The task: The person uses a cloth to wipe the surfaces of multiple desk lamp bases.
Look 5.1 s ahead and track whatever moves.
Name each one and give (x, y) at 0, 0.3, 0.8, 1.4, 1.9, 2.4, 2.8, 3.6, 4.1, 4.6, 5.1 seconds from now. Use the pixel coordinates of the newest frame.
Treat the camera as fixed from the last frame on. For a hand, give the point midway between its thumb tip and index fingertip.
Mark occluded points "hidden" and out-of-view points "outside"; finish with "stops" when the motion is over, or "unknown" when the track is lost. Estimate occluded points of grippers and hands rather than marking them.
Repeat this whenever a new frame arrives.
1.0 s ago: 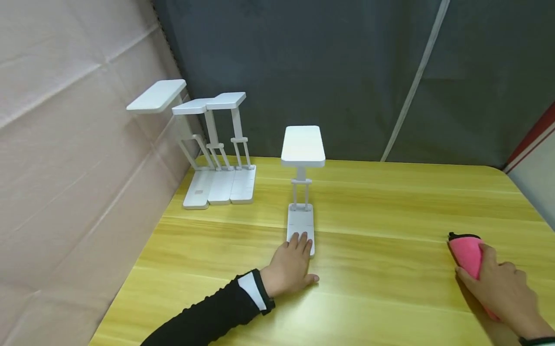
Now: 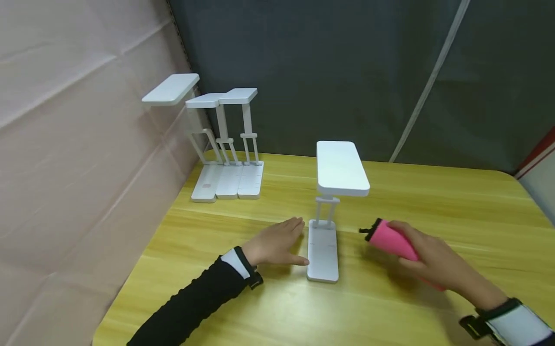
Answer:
pink cloth with black trim: (400, 247) (343, 237) (339, 246) (344, 260) (325, 242) (340, 277) (366, 222) (357, 272) (365, 230) (353, 244) (361, 293)
right hand: (396, 243) (342, 240) (341, 250) (343, 262) (325, 244) (339, 281) (368, 224) (362, 279) (370, 233) (357, 248) (360, 296)

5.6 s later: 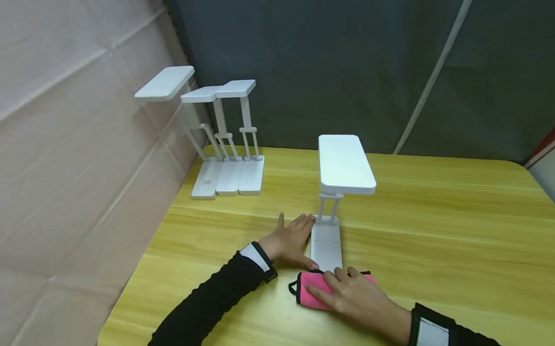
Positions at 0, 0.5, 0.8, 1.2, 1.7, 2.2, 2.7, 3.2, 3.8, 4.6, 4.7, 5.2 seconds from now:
pink cloth with black trim: (330, 290) (361, 295) (344, 299) (330, 294) (366, 294) (337, 236) (351, 291) (327, 237) (349, 267) (353, 275) (354, 276) (347, 241)
right hand: (321, 291) (358, 296) (340, 297) (332, 298) (372, 296) (341, 238) (352, 288) (329, 241) (348, 267) (351, 276) (353, 275) (344, 245)

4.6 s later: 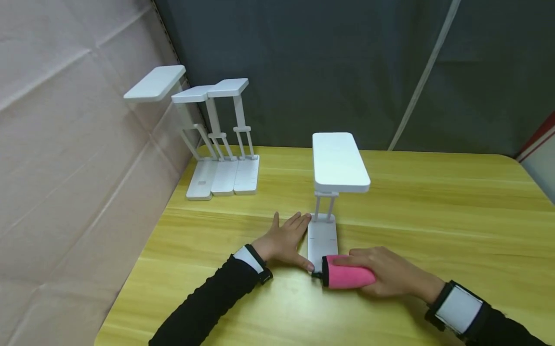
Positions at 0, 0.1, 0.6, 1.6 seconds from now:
pink cloth with black trim: (349, 273) (351, 273) (343, 239) (328, 238)
right hand: (348, 274) (350, 273) (341, 243) (326, 242)

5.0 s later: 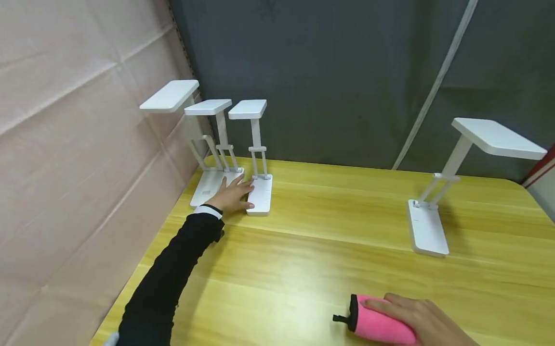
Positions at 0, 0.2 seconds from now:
left hand: (256, 197) (264, 205)

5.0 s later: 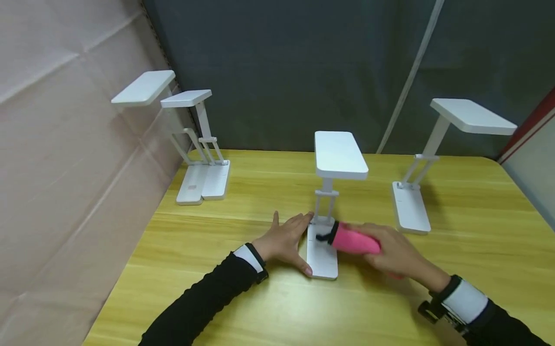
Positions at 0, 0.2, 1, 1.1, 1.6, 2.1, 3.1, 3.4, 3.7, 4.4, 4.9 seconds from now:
pink cloth with black trim: (356, 240) (355, 218) (356, 273) (360, 283) (347, 224) (353, 269) (355, 296) (323, 300) (327, 292) (333, 237) (341, 271)
right hand: (357, 242) (364, 221) (363, 278) (368, 280) (354, 231) (362, 276) (357, 300) (328, 301) (332, 294) (339, 238) (342, 271)

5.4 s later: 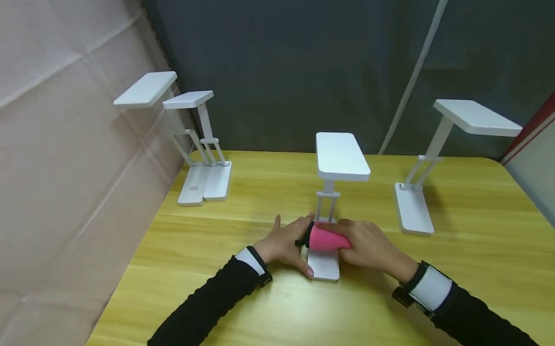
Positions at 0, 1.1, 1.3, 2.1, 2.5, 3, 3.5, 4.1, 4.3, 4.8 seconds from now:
pink cloth with black trim: (330, 237) (346, 259) (342, 235) (347, 275) (336, 234) (344, 276) (325, 234) (332, 264) (341, 276) (346, 239)
right hand: (334, 241) (345, 262) (344, 237) (345, 271) (338, 233) (345, 277) (329, 237) (337, 267) (343, 277) (350, 240)

